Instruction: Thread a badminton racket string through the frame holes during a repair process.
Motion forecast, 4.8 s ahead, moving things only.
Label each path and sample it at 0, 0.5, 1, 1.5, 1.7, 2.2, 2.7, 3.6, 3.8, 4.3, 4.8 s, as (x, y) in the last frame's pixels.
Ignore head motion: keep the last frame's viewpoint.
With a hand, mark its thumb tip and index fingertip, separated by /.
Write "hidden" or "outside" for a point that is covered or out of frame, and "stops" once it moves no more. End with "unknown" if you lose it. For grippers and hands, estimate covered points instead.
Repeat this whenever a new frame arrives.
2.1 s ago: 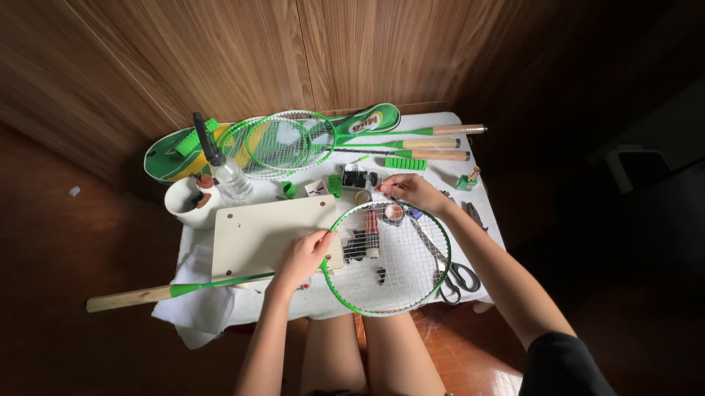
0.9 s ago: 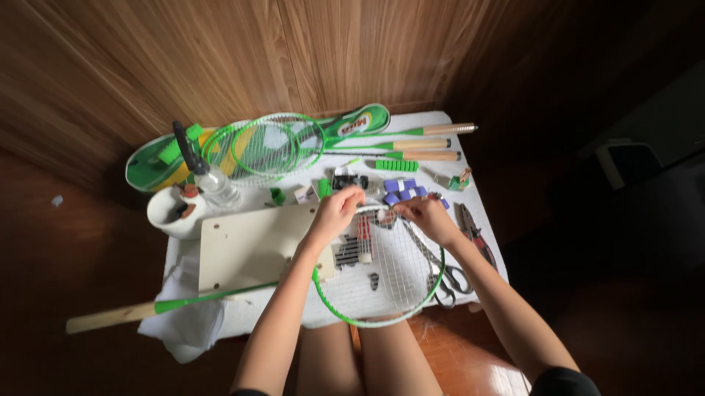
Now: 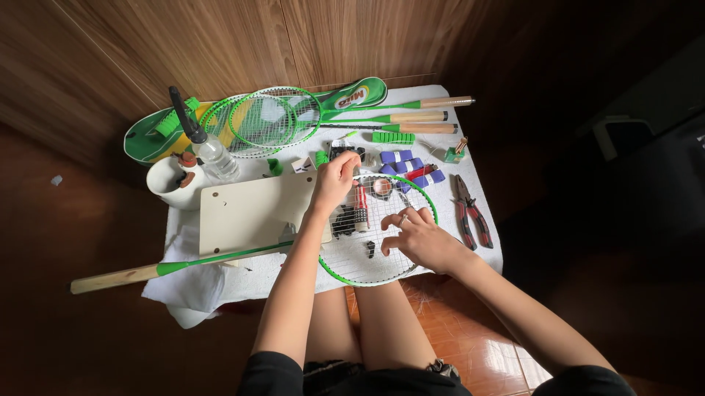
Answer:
thin white racket string: (374, 198) (374, 198) (372, 193) (372, 189) (371, 186) (371, 183) (370, 180) (366, 162) (373, 150) (361, 170) (358, 174)
left hand: (356, 159)/(360, 161) (354, 159)/(359, 161) (355, 159)/(359, 161) (357, 160)/(359, 162) (358, 160)/(359, 163) (357, 161)/(360, 163) (355, 161)/(358, 162) (348, 159)/(352, 162) (334, 166)/(326, 147) (300, 297)/(312, 302) (364, 260)/(380, 260)
right hand: (403, 245)/(388, 252) (401, 237)/(386, 240) (398, 225)/(381, 224) (399, 213)/(380, 214) (395, 212)/(381, 219) (397, 202)/(381, 207) (402, 192)/(378, 192) (404, 170)/(385, 154) (400, 170)/(382, 145) (368, 170)/(364, 168) (366, 174)/(360, 176)

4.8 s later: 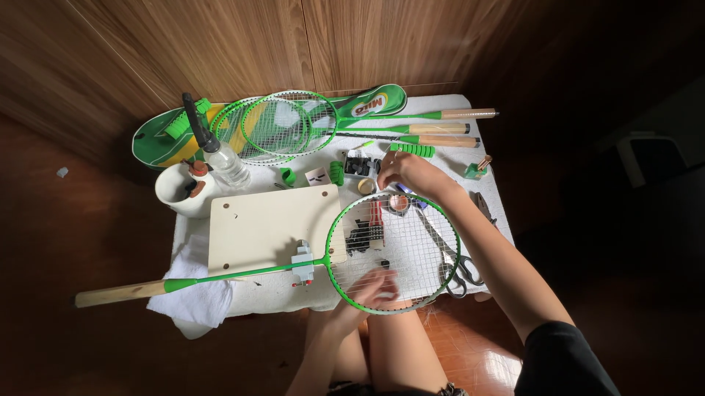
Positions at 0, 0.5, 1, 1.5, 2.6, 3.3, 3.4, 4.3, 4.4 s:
thin white racket string: (379, 186) (381, 189) (378, 186) (380, 192) (382, 197) (379, 195) (380, 202) stops
left hand: (380, 276)/(396, 276) (354, 216)/(384, 201) (346, 213)/(384, 198) (344, 213)/(384, 198) (343, 214)/(382, 200) (341, 217)/(385, 203) stops
right hand: (387, 186)/(381, 188) (385, 186)/(380, 188) (381, 183)/(379, 180) (385, 195)/(379, 189) (382, 199)/(383, 192) (385, 188)/(377, 187) (387, 206)/(379, 204) (381, 212)/(383, 205) (381, 214)/(384, 205)

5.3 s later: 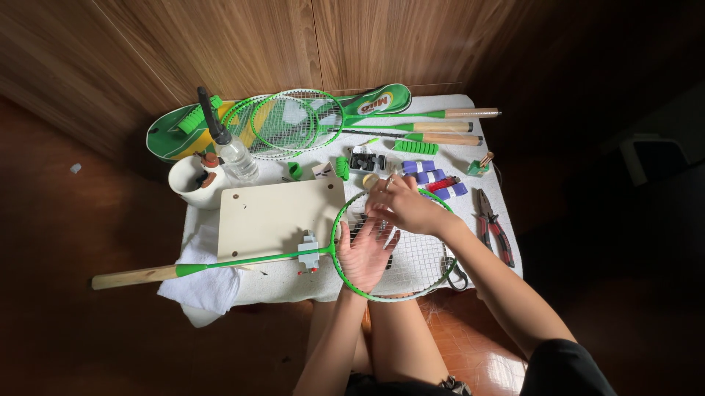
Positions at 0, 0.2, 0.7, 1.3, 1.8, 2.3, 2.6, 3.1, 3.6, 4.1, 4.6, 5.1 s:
thin white racket string: (370, 211) (378, 209) (380, 214) (380, 217) (366, 220) (364, 222) (366, 222) (375, 214) (368, 219) (365, 219) (365, 220) (362, 229)
left hand: (340, 222)/(379, 209) (340, 223)/(380, 210) (340, 232)/(379, 216) (340, 238)/(374, 219) (338, 238)/(367, 223) (337, 238)/(370, 223) (337, 238)/(370, 223) (339, 234)/(377, 219) (339, 234)/(376, 222) (338, 239)/(371, 222) (337, 248)/(364, 228) (338, 244)/(365, 230)
right hand: (376, 219)/(372, 212) (383, 214)/(376, 212) (379, 221)/(382, 214) (384, 226)/(386, 216) (378, 226)/(363, 221) (376, 224)/(363, 216) (370, 228)/(366, 215) (380, 222)/(375, 215) (370, 224)/(372, 219) (369, 226)/(369, 211) (370, 226)/(367, 214) (372, 231)/(363, 229)

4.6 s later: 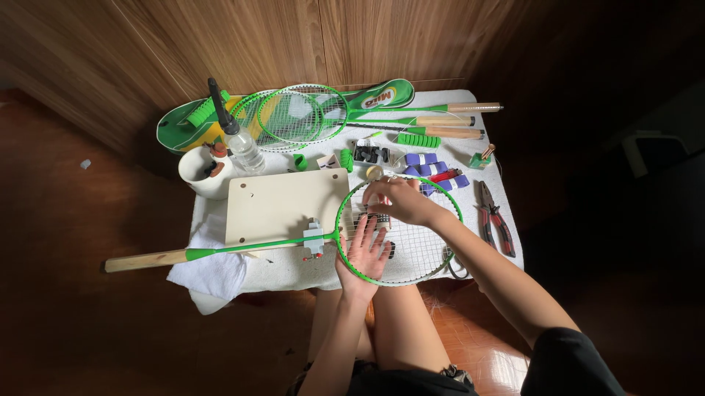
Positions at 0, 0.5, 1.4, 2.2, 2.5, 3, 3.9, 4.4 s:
thin white racket string: (367, 208) (363, 217) (375, 215) (376, 221) (367, 222) (364, 228) (378, 224) (378, 229)
left hand: (339, 235)/(365, 216) (340, 232)/(366, 219) (340, 232)/(375, 219) (340, 239)/(369, 223) (339, 240)/(366, 226) (337, 234)/(366, 227) (341, 235)/(377, 226) (341, 244)/(372, 231)
right hand: (371, 213)/(368, 203) (373, 218)/(364, 217) (383, 217)/(377, 210) (379, 228)/(382, 219) (372, 228)/(366, 223) (367, 226)/(366, 217) (385, 227)/(379, 223) (376, 235)/(383, 221)

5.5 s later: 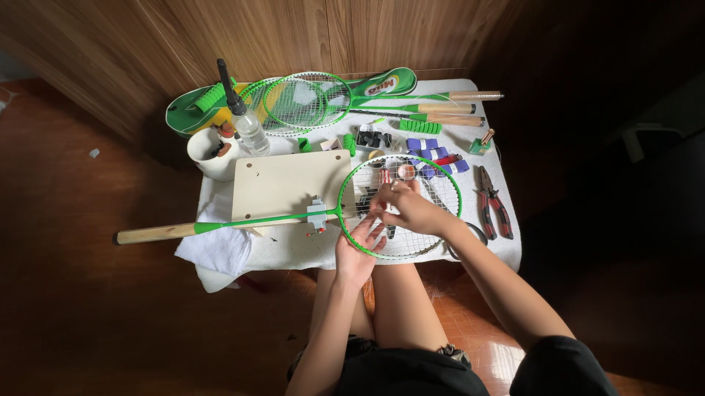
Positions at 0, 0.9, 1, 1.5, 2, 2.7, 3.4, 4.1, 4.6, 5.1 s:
thin white racket string: (374, 213) (380, 213) (380, 214) (371, 220) (383, 215) (382, 220) (382, 220) (386, 230) stops
left hand: (346, 221)/(374, 213) (347, 225)/(378, 216) (347, 226)/(376, 216) (344, 228)/(370, 221) (349, 225)/(379, 219) (349, 226)/(382, 220) (341, 237)/(369, 229) (351, 233)/(381, 228) (354, 233)/(385, 229) (349, 239)/(374, 231)
right hand: (378, 218)/(375, 208) (382, 218)/(384, 208) (382, 216)/(387, 206) (379, 225)/(374, 218) (390, 221)/(383, 219) (387, 224)/(384, 219) (387, 227)/(386, 221) (391, 235)/(388, 233) (390, 232)/(386, 228) (387, 233)/(390, 223)

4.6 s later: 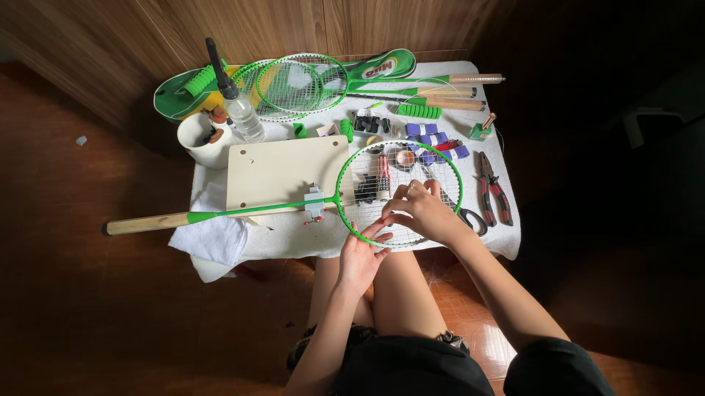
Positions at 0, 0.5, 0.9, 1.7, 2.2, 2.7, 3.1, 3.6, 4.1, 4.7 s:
thin white racket string: (384, 218) (384, 220) (383, 220) (386, 225) (386, 227) (388, 229) (385, 230) (387, 229) (385, 235) (383, 239)
left hand: (352, 224)/(384, 219) (347, 229)/(374, 222) (346, 231)/(371, 223) (355, 234)/(381, 229) (357, 234)/(379, 229) (357, 234)/(382, 233) (357, 234)/(379, 231) (358, 234)/(381, 232) (358, 232)/(376, 230) (365, 236)/(378, 235)
right hand: (389, 222)/(386, 218) (387, 224)/(390, 214) (386, 226)/(388, 217) (395, 228)/(389, 224) (391, 231)/(390, 222) (398, 229)/(390, 225) (404, 231)/(388, 227) (405, 231)/(391, 226) (407, 240)/(390, 235) (411, 240)/(386, 232)

